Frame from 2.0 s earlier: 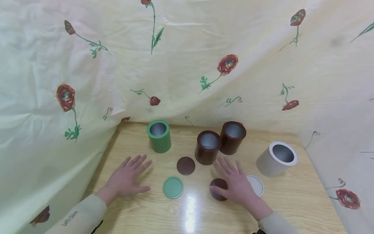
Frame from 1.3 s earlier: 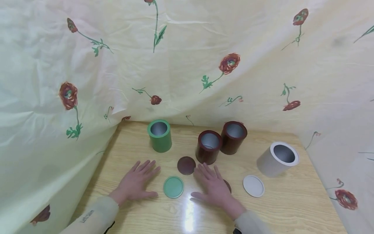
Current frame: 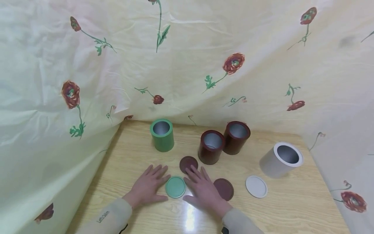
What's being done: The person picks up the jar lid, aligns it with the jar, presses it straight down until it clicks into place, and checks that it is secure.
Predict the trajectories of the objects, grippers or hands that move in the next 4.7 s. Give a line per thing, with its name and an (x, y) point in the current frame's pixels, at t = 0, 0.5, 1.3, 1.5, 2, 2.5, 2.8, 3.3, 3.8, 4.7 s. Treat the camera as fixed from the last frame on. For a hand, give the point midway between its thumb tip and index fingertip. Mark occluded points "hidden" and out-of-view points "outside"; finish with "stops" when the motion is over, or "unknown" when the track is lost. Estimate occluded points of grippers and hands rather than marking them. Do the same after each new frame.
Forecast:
green round lid: (175, 187) (176, 189) (175, 190) (174, 189) (171, 178) (167, 159) (165, 146) (164, 134) (163, 128) (161, 127)
left hand: (175, 187) (176, 188) (176, 189) (175, 188) (171, 177) (165, 159) (164, 147) (163, 135) (162, 130) (162, 128)
right hand: (189, 188) (187, 188) (185, 190) (184, 189) (182, 178) (179, 159) (178, 146) (177, 134) (175, 128) (173, 126)

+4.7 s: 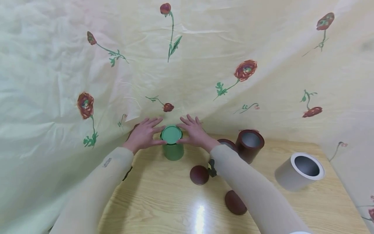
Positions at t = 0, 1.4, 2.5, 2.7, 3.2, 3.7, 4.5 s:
left hand: (171, 135) (172, 137) (173, 135) (173, 134) (173, 134) (174, 139) (178, 157)

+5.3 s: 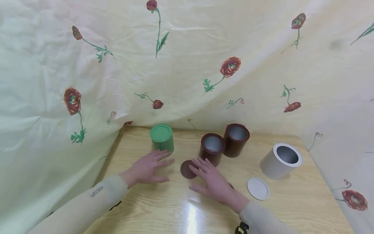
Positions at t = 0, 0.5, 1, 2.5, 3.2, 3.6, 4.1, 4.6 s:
dark red round lid: (189, 169) (189, 169) (189, 169) (189, 174) (188, 176) (188, 178) (187, 180) (187, 182)
left hand: (178, 170) (185, 171) (187, 169) (190, 173) (188, 176) (188, 178) (189, 179) (188, 182)
right hand: (196, 176) (203, 181) (204, 182) (203, 184) (203, 184) (203, 184) (200, 185) (198, 185)

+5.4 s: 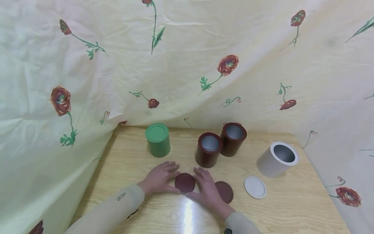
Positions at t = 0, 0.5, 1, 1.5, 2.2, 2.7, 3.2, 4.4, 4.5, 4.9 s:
dark red round lid: (185, 183) (184, 181) (186, 176) (193, 166) (205, 145) (210, 138) (211, 139) stops
left hand: (186, 183) (184, 181) (186, 176) (192, 166) (205, 144) (211, 138) (212, 139) (213, 142) stops
right hand: (195, 186) (195, 184) (198, 179) (206, 169) (218, 147) (224, 139) (225, 140) (225, 143) stops

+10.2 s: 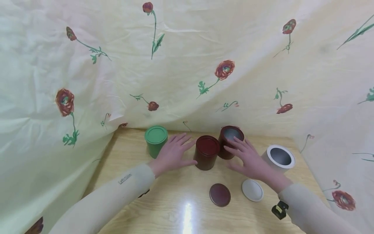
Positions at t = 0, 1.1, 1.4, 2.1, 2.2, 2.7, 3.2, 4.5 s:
left hand: (202, 152) (203, 178) (206, 181) (211, 187) (212, 188) (215, 191) stops
right hand: (231, 156) (232, 180) (232, 185) (234, 191) (234, 192) (233, 193) (231, 194) (227, 193)

